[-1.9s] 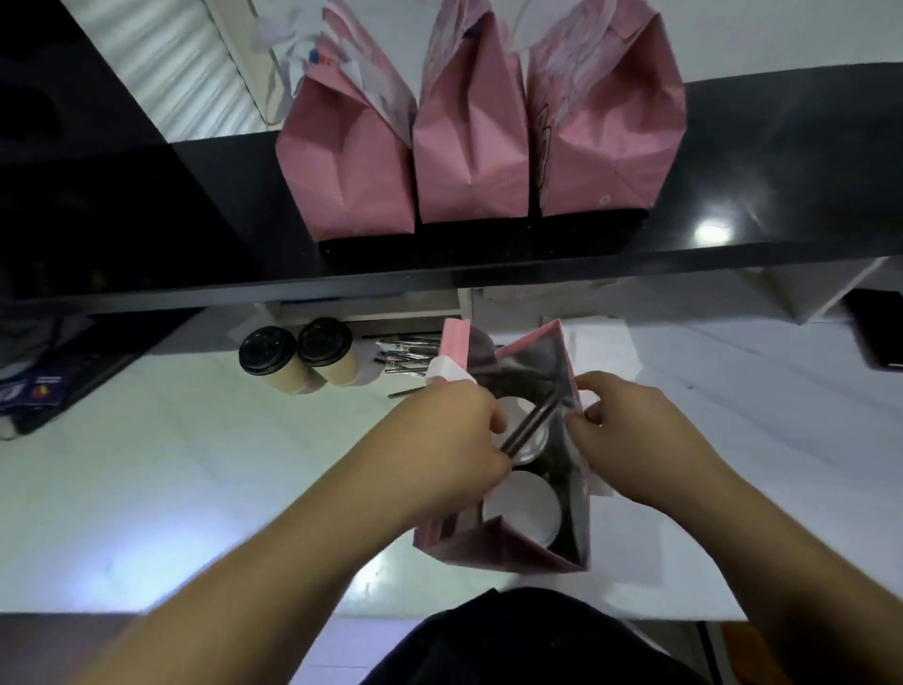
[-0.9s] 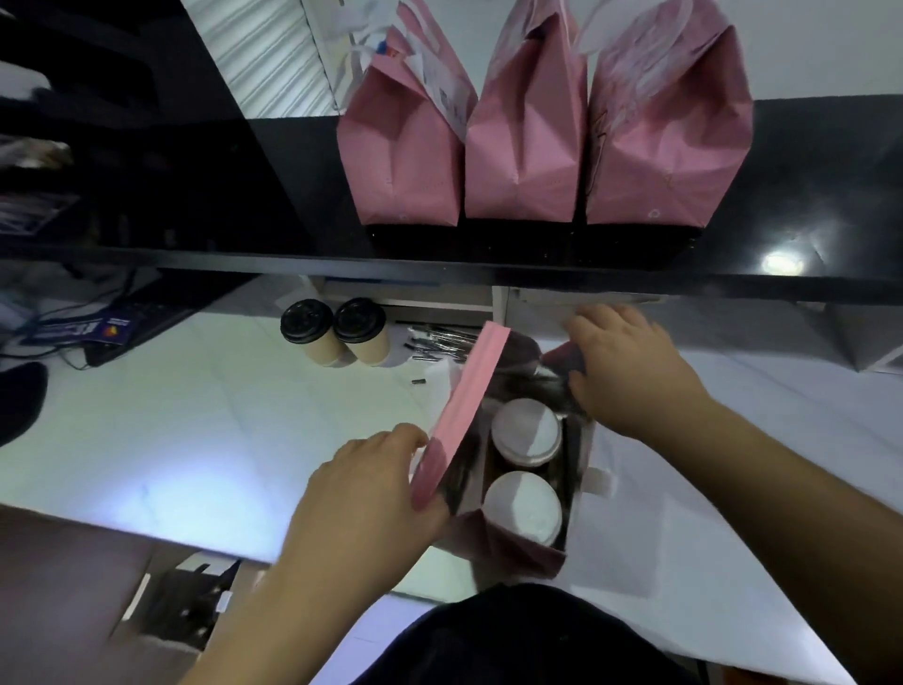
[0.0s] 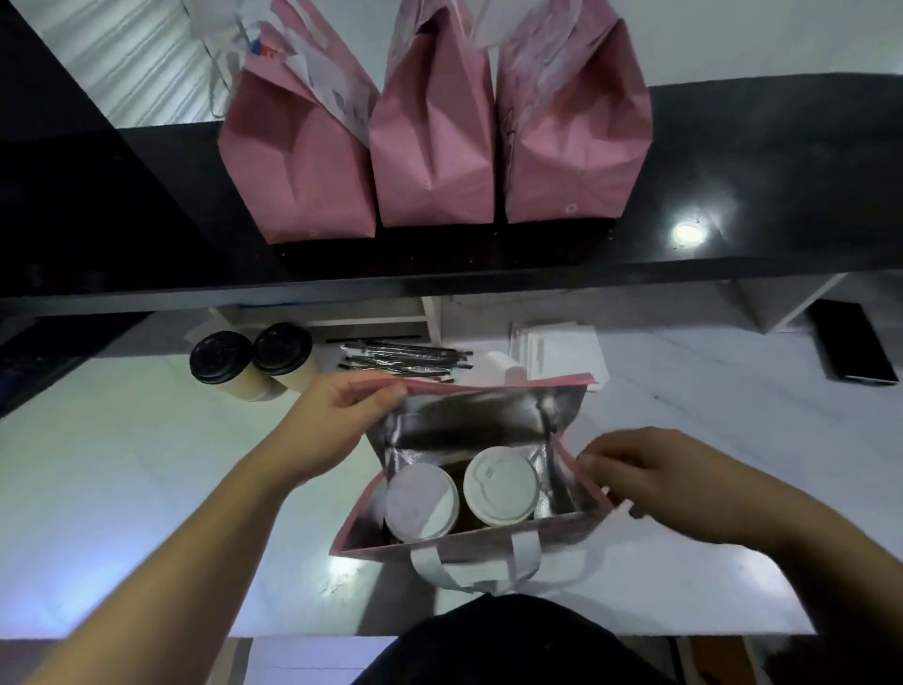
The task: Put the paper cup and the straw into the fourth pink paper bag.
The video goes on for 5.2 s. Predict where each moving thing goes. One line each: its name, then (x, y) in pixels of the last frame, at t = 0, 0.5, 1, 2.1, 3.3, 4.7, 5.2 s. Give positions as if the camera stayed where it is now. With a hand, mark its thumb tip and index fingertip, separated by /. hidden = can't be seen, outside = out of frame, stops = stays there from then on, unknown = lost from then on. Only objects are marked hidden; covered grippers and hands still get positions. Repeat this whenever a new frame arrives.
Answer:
white paper napkin: (564, 353) (564, 353) (546, 352) (554, 357) (464, 487) (471, 501) (471, 501)
white paper napkin: hidden hidden hidden hidden (534, 352) (553, 354) (602, 311)
right hand: (583, 454)/(576, 484) (571, 361)/(560, 339) (565, 368)/(560, 353) (568, 368)/(557, 368) (461, 463)/(447, 464) (566, 357)/(574, 343) (607, 297)/(604, 285)

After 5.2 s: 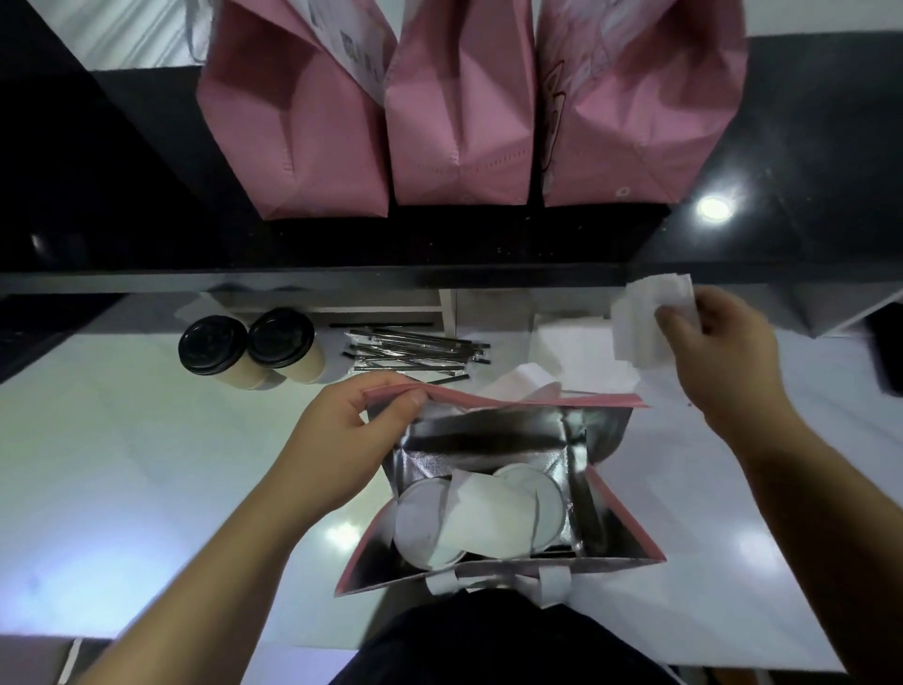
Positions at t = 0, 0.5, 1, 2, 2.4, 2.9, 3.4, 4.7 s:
pink paper bag with white handles: (497, 491) (461, 503) (466, 528) (493, 540) (499, 535) (504, 532) (505, 543) (525, 543)
white paper napkin: (653, 319) (528, 438) (466, 524) (486, 496) hidden hidden hidden hidden
left hand: (412, 390)/(433, 393) (413, 382)/(433, 384) (408, 394)/(419, 391) (384, 539)/(416, 497) (394, 512)/(386, 438) (414, 522)/(421, 502) (446, 506)/(474, 480) (413, 465)/(434, 456)
right hand: (664, 305)/(660, 290) (493, 510)/(472, 506) (481, 480)/(453, 450) (585, 524)/(563, 503) (597, 505)/(605, 450) (607, 516)/(611, 489) (561, 508)/(555, 485) (624, 526)/(610, 474)

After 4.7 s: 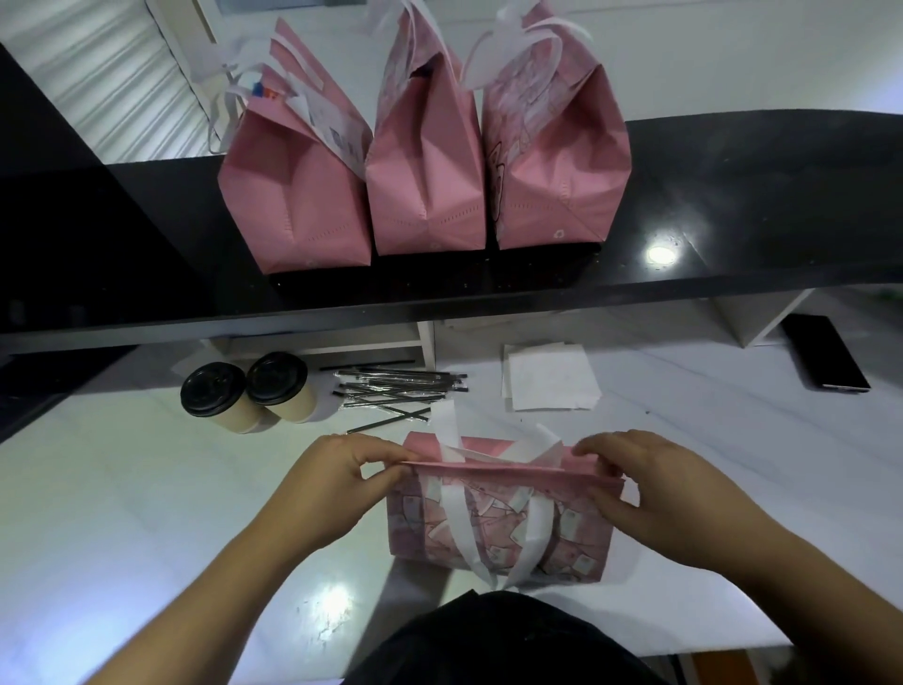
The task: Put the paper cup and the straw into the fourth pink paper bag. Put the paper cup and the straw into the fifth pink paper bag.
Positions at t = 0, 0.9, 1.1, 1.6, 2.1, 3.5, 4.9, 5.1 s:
pink paper bag with white handles: (502, 511) (495, 511) (501, 507) (713, 368) (778, 158) (682, 147) stops
left hand: (404, 468)/(422, 457) (406, 464)/(431, 454) (417, 445)/(438, 433) (576, 339)/(578, 287) (780, 226)/(734, 165) (715, 339)/(691, 272) unknown
right hand: (584, 492)/(571, 455) (560, 527)/(541, 470) (581, 496)/(557, 485) (853, 288)/(853, 302) (880, 16)/(876, 45) (793, 325)/(802, 304) unknown

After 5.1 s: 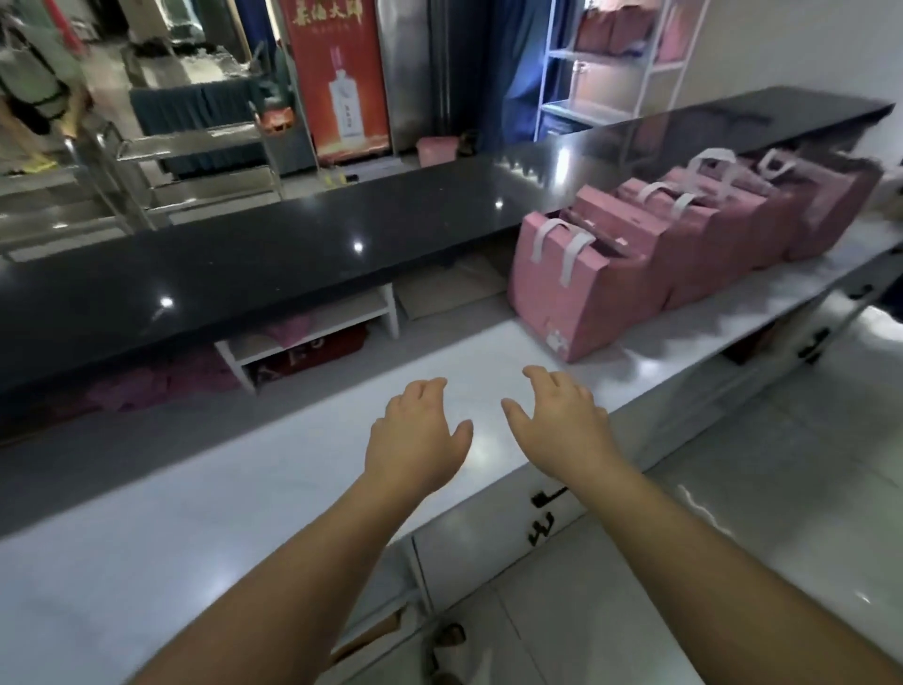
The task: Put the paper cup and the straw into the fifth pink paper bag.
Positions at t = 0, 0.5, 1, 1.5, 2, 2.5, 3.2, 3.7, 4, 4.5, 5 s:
pink paper bag with white handles: (576, 287) (576, 287) (578, 284) (559, 290) (436, 371) (190, 678) outside hidden hidden hidden hidden
left hand: (467, 415)/(440, 373) (575, 285)/(552, 272) (605, 242)/(554, 239) (529, 253)/(542, 266) (379, 359)/(408, 369) outside unknown
right hand: (509, 397)/(528, 367) (618, 273)/(627, 269) (617, 239)/(617, 230) (603, 242)/(599, 236) (469, 300)/(472, 313) (188, 582)/(220, 591) outside unknown

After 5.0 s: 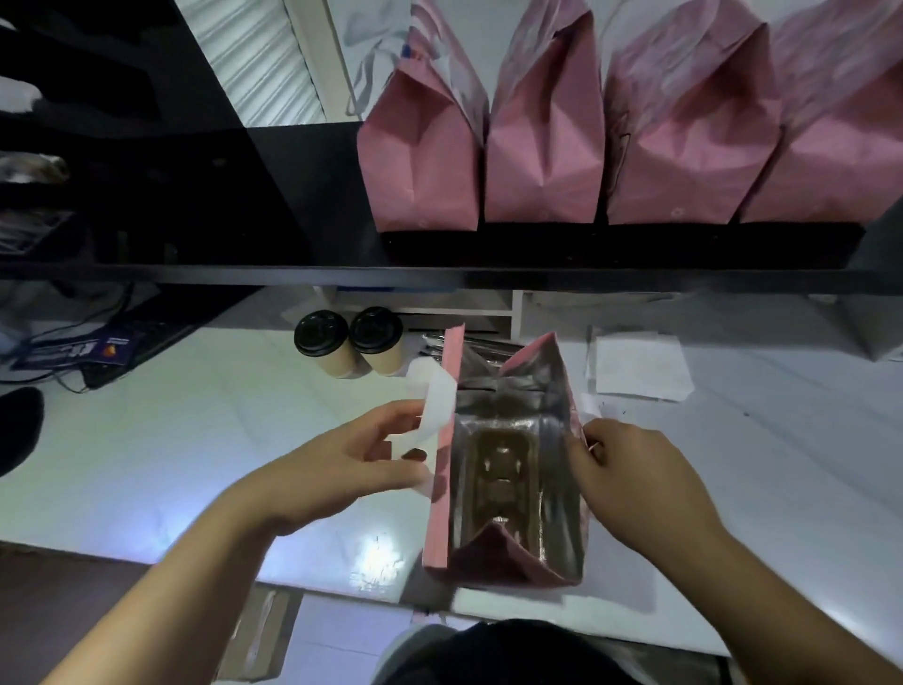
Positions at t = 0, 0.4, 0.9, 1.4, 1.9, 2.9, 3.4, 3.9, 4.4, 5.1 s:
pink paper bag with white handles: (505, 463) (495, 463) (487, 450) (496, 453) (509, 456) (496, 454) (496, 449) (486, 443) (486, 441) (501, 467)
paper cup with black lid: (378, 339) (378, 339) (381, 338) (407, 283) (526, 422) (519, 438) (500, 423) stops
paper cup with black lid: (326, 342) (326, 342) (326, 342) (326, 342) (326, 342) (326, 342) (326, 342) (331, 336) (339, 341) (506, 403)
left hand: (434, 468)/(447, 408) (374, 358)/(382, 354) (390, 352)/(372, 316) (411, 330)/(401, 209) (506, 443)/(535, 379) (490, 454)/(523, 393) (442, 294)/(445, 294) (346, 345)/(318, 312) (339, 357)/(326, 322) (505, 440)/(532, 353)
right hand: (569, 429)/(591, 478) (560, 429)/(578, 479) (544, 424)/(559, 469) (546, 419)/(570, 461) (572, 428)/(586, 463) (571, 437)/(579, 472) (569, 429)/(582, 468) (543, 420)/(556, 455) (542, 422)/(555, 456) (564, 424)/(572, 466)

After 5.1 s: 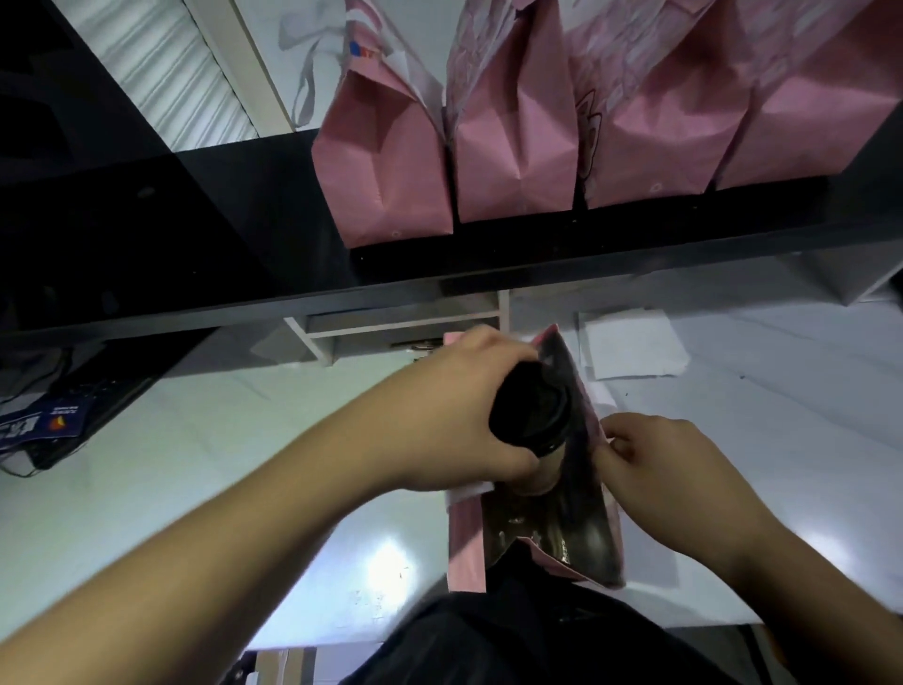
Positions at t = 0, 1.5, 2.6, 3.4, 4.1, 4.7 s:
pink paper bag with white handles: (533, 487) (506, 460) (536, 452) (536, 447) (534, 448) (539, 453)
paper cup with black lid: (532, 421) (540, 534) (536, 508) (536, 508) (536, 508) hidden
wrapped black straws: (439, 397) (439, 397) (439, 397) (445, 392) (519, 388) (585, 488)
left hand: (545, 466)/(553, 363) (517, 515)/(565, 495) (439, 402)/(450, 387) (438, 402)/(428, 415) (476, 451)/(491, 429) (563, 434)/(566, 452)
right hand: (591, 429)/(609, 472) (588, 432)/(602, 456) (604, 414)/(623, 456) (603, 421)/(616, 458) (597, 418)/(616, 453) (607, 431)/(618, 454)

